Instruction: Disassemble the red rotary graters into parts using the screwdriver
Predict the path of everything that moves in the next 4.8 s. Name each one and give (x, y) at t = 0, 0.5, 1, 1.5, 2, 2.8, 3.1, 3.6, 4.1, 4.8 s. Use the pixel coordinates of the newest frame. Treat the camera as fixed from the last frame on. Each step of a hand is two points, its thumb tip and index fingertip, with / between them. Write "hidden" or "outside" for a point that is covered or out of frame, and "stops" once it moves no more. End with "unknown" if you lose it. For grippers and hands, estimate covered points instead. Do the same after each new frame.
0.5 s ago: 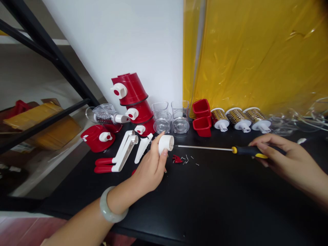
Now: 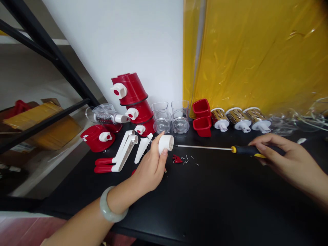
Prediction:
black and yellow screwdriver: (233, 149) (233, 147) (233, 145) (232, 146) (230, 146) (236, 145) (236, 142) (221, 146) (222, 149) (222, 149)
white crank handle with red grip: (164, 145) (164, 145) (163, 145) (163, 144) (163, 144) (166, 146) (172, 151) (170, 148) (169, 150) (170, 151)
left hand: (165, 150)/(163, 134) (165, 150)/(163, 134) (165, 150)/(163, 134) (164, 149)/(161, 133) (164, 149)/(161, 133) (169, 152)/(166, 135) (176, 159)/(176, 140) (174, 156)/(170, 139) (175, 161)/(169, 138) (176, 163)/(169, 140)
right hand: (253, 145)/(251, 147) (254, 146)/(254, 144) (253, 152)/(257, 138) (262, 153)/(260, 135) (264, 147)/(255, 138) (258, 143)/(260, 140) (258, 140)/(258, 136) (234, 152)/(232, 147) (178, 151)/(179, 150) (180, 153)/(179, 151)

